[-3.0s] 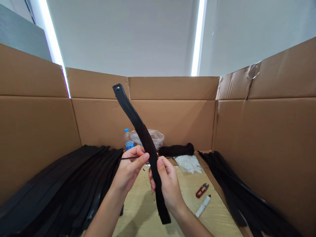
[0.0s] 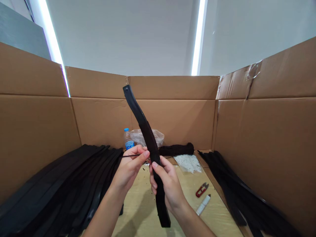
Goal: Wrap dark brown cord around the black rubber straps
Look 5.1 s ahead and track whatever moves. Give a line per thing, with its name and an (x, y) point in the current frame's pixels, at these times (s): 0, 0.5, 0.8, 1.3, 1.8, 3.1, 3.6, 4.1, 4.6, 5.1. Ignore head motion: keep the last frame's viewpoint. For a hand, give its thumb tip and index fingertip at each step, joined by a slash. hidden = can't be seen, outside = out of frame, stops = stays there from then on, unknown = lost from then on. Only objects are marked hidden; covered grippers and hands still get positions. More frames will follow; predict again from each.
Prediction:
black rubber strap: (154, 154) (150, 153) (149, 150) (149, 162) (149, 154) (148, 148) (151, 149) (148, 151) (149, 157) (153, 153)
dark brown cord: (150, 142) (146, 141) (148, 140) (147, 142) (143, 141) (145, 140) (150, 140) (148, 139) (148, 141) (150, 139)
left hand: (152, 153)/(144, 159) (151, 156)/(145, 160) (151, 153)/(145, 158) (149, 155)/(144, 159) (150, 151)/(144, 157) (153, 153)/(146, 159) (149, 155)/(156, 154) (146, 152)/(154, 152) (147, 150)/(150, 155) (151, 148)/(149, 150)
right hand: (151, 162)/(151, 166) (150, 166)/(143, 172) (148, 162)/(147, 169) (152, 164)/(143, 177) (151, 161)/(148, 172) (146, 164)/(147, 165) (154, 168)/(146, 176) (151, 163)/(141, 183) (150, 164)/(144, 176) (157, 159)/(148, 170)

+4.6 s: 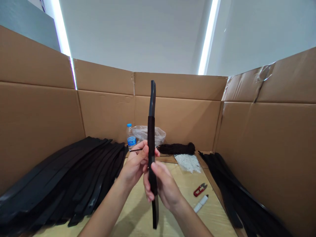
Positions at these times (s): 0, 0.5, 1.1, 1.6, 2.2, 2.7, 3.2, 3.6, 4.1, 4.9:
black rubber strap: (152, 153) (156, 149) (151, 149) (156, 141) (152, 156) (154, 153) (154, 148) (152, 148) (153, 148) (151, 141)
left hand: (150, 146)/(153, 151) (154, 144)/(152, 146) (154, 149)/(155, 146) (155, 145)/(158, 144) (150, 146)/(159, 145) (154, 145)/(157, 143) (154, 143)/(159, 143) (154, 146)/(160, 149) (152, 146)/(157, 149) (154, 147)/(155, 145)
right hand: (152, 160)/(145, 171) (159, 156)/(149, 165) (158, 156)/(146, 167) (157, 156)/(151, 161) (156, 157)/(144, 168) (151, 159)/(148, 167) (147, 162)/(148, 160) (145, 165)/(145, 161) (153, 162)/(143, 167) (157, 156)/(153, 167)

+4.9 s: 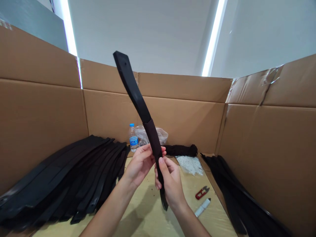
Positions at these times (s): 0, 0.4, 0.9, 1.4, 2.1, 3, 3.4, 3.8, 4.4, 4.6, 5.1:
black rubber strap: (155, 142) (157, 142) (159, 141) (160, 145) (157, 156) (158, 161) (153, 145) (159, 144) (158, 150) (158, 148) (157, 143)
dark brown cord: (154, 138) (156, 137) (159, 138) (161, 137) (154, 138) (152, 140) (149, 138) (155, 138) stops
left hand: (158, 148)/(159, 146) (158, 146)/(159, 147) (157, 146)/(152, 151) (158, 145)/(158, 150) (159, 148)/(164, 146) (159, 153)/(162, 147) (159, 150)/(158, 145) (158, 151)/(160, 143) (160, 153)/(162, 145) (160, 151)/(159, 143) (161, 154)/(156, 143)
right hand: (160, 157)/(156, 168) (161, 156)/(156, 169) (155, 158)/(156, 160) (158, 158)/(155, 160) (160, 156)/(152, 167) (160, 156)/(149, 169) (158, 156)/(155, 161) (162, 155)/(161, 159) (162, 154)/(157, 164) (159, 156)/(155, 162) (159, 156)/(156, 158)

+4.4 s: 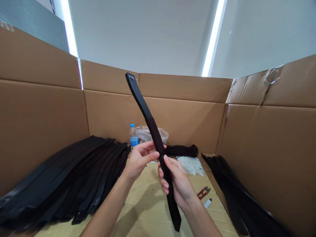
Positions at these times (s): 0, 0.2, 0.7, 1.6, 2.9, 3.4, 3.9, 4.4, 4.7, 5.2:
black rubber strap: (160, 150) (160, 149) (158, 144) (161, 156) (157, 150) (159, 149) (159, 148) (160, 151) (162, 153) (158, 152)
dark brown cord: (156, 137) (156, 137) (155, 137) (155, 141) (150, 140) (153, 141) (153, 140) (152, 140) (155, 139) (151, 139)
left hand: (162, 153)/(163, 145) (162, 152)/(160, 143) (162, 155)/(157, 143) (161, 156)/(162, 144) (161, 160)/(161, 137) (162, 157)/(159, 136) (162, 156)/(160, 136) (162, 157)/(162, 140) (162, 157)/(162, 145) (161, 158)/(158, 142)
right hand: (164, 155)/(159, 165) (160, 156)/(157, 163) (161, 156)/(157, 158) (160, 163)/(157, 166) (162, 164)/(156, 146) (164, 161)/(162, 158) (164, 160)/(161, 152) (162, 159)/(161, 153) (163, 157)/(162, 156) (157, 162)/(156, 162)

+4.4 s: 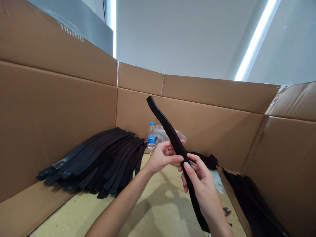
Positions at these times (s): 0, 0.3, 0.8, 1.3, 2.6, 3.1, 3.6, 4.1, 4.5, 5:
black rubber strap: (182, 154) (185, 157) (180, 155) (182, 152) (182, 156) (179, 155) (176, 150) (180, 151) (187, 148) (188, 149)
dark brown cord: (175, 141) (179, 141) (174, 140) (179, 141) (176, 141) (171, 141) (170, 139) (176, 139) (182, 137) (184, 138)
left hand: (185, 160)/(184, 143) (185, 161)/(185, 148) (184, 162)/(180, 144) (182, 156)/(177, 142) (181, 157)/(179, 141) (179, 161)/(181, 143) (181, 155)/(178, 141) (179, 155)/(176, 145) (179, 154)/(174, 154) (180, 157)/(173, 158)
right hand: (184, 162)/(182, 156) (187, 161)/(184, 159) (180, 165)/(177, 164) (183, 162)/(177, 167) (183, 163)/(181, 164) (188, 161)/(173, 168) (176, 166)/(175, 158) (180, 163)/(176, 160) (184, 160)/(182, 155) (184, 160)/(182, 155)

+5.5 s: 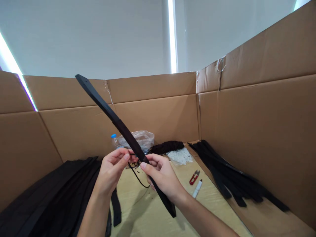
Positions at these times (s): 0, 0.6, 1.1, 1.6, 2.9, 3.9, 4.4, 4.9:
black rubber strap: (137, 150) (136, 158) (135, 158) (137, 159) (136, 157) (136, 164) (132, 167) (134, 158)
dark brown cord: (128, 140) (130, 143) (129, 143) (127, 144) (132, 142) (131, 145) (126, 146) (125, 144)
left hand: (134, 155)/(131, 157) (133, 158)/(137, 155) (135, 155)/(129, 161) (132, 156)/(130, 158) (140, 158)/(129, 153) (132, 162)/(132, 153) (132, 165)/(133, 152) (131, 161)/(128, 147)
right hand: (139, 162)/(139, 163) (145, 163)/(131, 178) (130, 174)/(137, 165) (139, 165)/(141, 170) (130, 173)/(133, 173) (133, 176)/(117, 190) (127, 183)/(122, 190) (135, 169)/(133, 176)

